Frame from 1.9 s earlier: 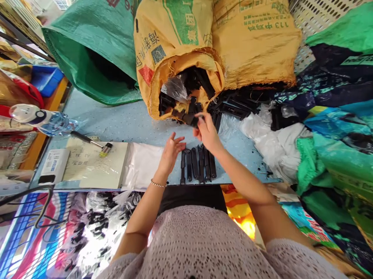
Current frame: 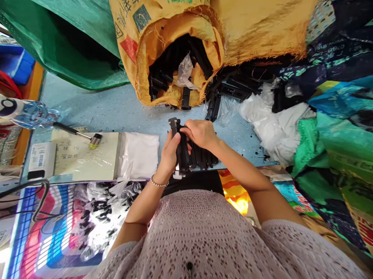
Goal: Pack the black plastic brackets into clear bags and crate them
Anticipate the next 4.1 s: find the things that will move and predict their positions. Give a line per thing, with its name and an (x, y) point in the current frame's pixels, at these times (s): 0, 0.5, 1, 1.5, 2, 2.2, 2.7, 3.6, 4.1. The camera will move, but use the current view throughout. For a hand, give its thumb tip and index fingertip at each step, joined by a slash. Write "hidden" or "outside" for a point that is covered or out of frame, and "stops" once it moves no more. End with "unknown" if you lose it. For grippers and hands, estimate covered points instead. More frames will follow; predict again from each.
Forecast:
black bracket bunch: (180, 144) (162, 147) (192, 134) (231, 126) (194, 126) (189, 129) (185, 140) (209, 145) (182, 158)
clear plastic bag: (185, 72) (185, 72) (185, 72) (200, 101) (165, 147) (159, 144) (171, 150) (178, 133) (163, 137)
left hand: (178, 133)/(182, 132) (163, 139)/(162, 133) (185, 128)/(185, 117) (199, 94)/(189, 107) (143, 135)/(162, 145) (151, 155)/(134, 144) (171, 144)/(169, 146) (169, 141)/(172, 130) (174, 164)/(180, 145)
right hand: (179, 127)/(186, 129) (181, 156)/(182, 158) (193, 154)/(190, 143) (230, 143)/(217, 136) (205, 136)/(186, 138) (197, 136)/(180, 138) (194, 149)/(184, 151) (217, 160)/(197, 155) (182, 168)/(178, 157)

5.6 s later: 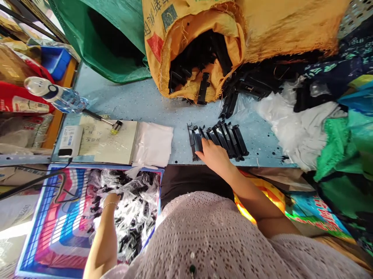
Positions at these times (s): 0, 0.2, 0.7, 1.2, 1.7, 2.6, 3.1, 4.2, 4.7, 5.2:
black bracket bunch: (196, 141) (193, 141) (189, 135) (173, 141) (170, 156) (136, 203) hidden hidden hidden hidden
clear plastic bag: hidden hidden (158, 139) (155, 143) (154, 142) (140, 194) hidden hidden hidden hidden
black bracket bunch: hidden hidden (208, 140) (208, 140) (208, 140) (208, 140) (202, 146) (175, 155) (143, 201) hidden
clear plastic bag: hidden hidden hidden hidden hidden hidden hidden (158, 143) (141, 191) hidden
black bracket bunch: hidden hidden (222, 138) (222, 138) (222, 138) (222, 138) (222, 138) (222, 138) (222, 138) (209, 145)
left hand: (137, 187)/(123, 195) (147, 179)/(142, 182) (160, 141)/(157, 142) (147, 146)/(152, 135) (149, 152)/(151, 135) (137, 197)/(140, 197) unknown
right hand: (199, 151)/(202, 142) (200, 150)/(197, 145) (189, 147)/(188, 147) (175, 152)/(174, 152) (178, 158)/(173, 162) (196, 155)/(193, 154) (215, 153)/(208, 142) (183, 161)/(179, 162) (197, 156)/(189, 151) (214, 136)/(206, 137)

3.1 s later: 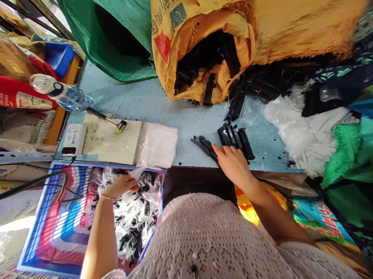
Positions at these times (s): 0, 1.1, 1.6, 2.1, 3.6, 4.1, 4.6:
black bracket bunch: (207, 148) (181, 157) (147, 203) hidden hidden hidden hidden
clear plastic bag: hidden (162, 143) (144, 192) hidden hidden hidden hidden
black bracket bunch: (229, 137) (229, 137) (229, 137) (214, 147) (178, 150) (135, 200) hidden
clear plastic bag: hidden hidden hidden hidden (173, 147) (136, 195) hidden
black bracket bunch: (244, 143) (244, 143) (244, 143) (244, 143) (244, 143) (241, 144) (226, 141)
right hand: (220, 155)/(213, 144) (187, 163)/(184, 163) (202, 158)/(194, 153) (219, 138)/(211, 138) (179, 154)/(184, 161) (240, 141)/(236, 136) (229, 150)/(226, 148)

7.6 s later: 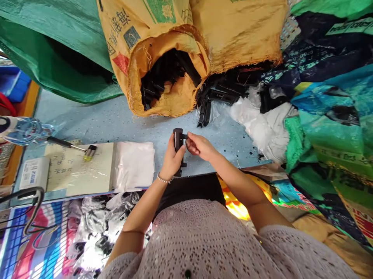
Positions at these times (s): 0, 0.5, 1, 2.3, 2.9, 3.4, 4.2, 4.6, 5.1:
black plastic bracket: (179, 147) (184, 154) hidden hidden hidden hidden hidden hidden hidden
black plastic bracket: (205, 112) (205, 111) (185, 142) hidden hidden hidden hidden hidden hidden
black plastic bracket: hidden hidden hidden (183, 146) (171, 151) (167, 159) hidden hidden hidden
black plastic bracket: hidden hidden hidden hidden hidden (204, 95) (174, 144) (159, 149) (153, 153)
clear plastic bag: (219, 115) (219, 115) (219, 115) (219, 115) (219, 115) (208, 111) (236, 143) (229, 145) (259, 87)
left hand: (185, 146)/(177, 134) (181, 150)/(173, 143) (189, 135)/(183, 122) (185, 137)/(178, 122) (169, 136)/(167, 130) (162, 146)/(153, 139) (178, 142)/(165, 126) (160, 143)/(150, 132) (154, 148)/(146, 137)
right hand: (187, 132)/(188, 148) (202, 113)/(209, 109) (198, 135)/(197, 138) (194, 141)/(193, 153) (176, 168)/(184, 170) (208, 94)/(208, 92) (197, 130)/(195, 140) (231, 143)/(224, 142) (260, 77)/(254, 90)

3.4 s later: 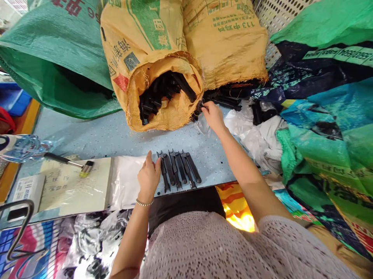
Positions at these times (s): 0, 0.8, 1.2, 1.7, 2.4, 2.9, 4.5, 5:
black plastic bracket: (199, 109) (170, 158) (155, 163) (150, 168) (160, 162) (157, 170) hidden hidden
clear plastic bag: (203, 123) (230, 157) (225, 156) (249, 102) (240, 109) (240, 109) (240, 109) hidden
black plastic bracket: hidden hidden hidden hidden hidden hidden (148, 170) (166, 170)
left hand: (159, 159)/(150, 152) (174, 156)/(161, 140) (157, 157)/(147, 146) (151, 163)/(143, 151) (156, 154)/(164, 155) (156, 165)/(153, 159) (149, 162)/(150, 161) (168, 162)/(162, 154)
right hand: (203, 107)/(202, 105) (192, 144)/(191, 153) (227, 154)/(220, 153) (250, 92)/(245, 103) (164, 189)/(172, 183) (193, 121)/(193, 117) (176, 173)/(181, 176) (225, 122)/(220, 118)

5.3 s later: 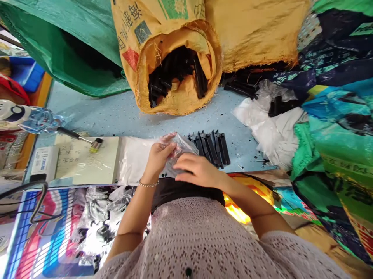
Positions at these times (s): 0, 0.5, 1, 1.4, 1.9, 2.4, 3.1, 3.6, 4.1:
clear plastic bag: (180, 151) (158, 154) (164, 155) (170, 159) (169, 153) (115, 219) hidden hidden hidden
black bracket bunch: (221, 148) (221, 148) (220, 149) (234, 142) (173, 157) (113, 225) hidden hidden hidden
black bracket bunch: hidden hidden hidden (207, 150) (207, 150) (207, 150) (208, 151) (152, 148) (146, 172)
left hand: (178, 143)/(177, 134) (151, 148)/(142, 141) (155, 153)/(159, 151) (163, 155)/(167, 145) (170, 178)/(180, 167) (119, 229)/(122, 224) (148, 165)/(150, 166) (139, 157)/(130, 158) (130, 165)/(133, 148)
right hand: (176, 174)/(173, 169) (159, 154)/(170, 150) (222, 142)/(221, 142) (229, 148)/(225, 152) (178, 159)/(177, 144) (187, 165)/(182, 158) (214, 157)/(217, 158) (158, 154)/(156, 156) (157, 175)/(156, 181)

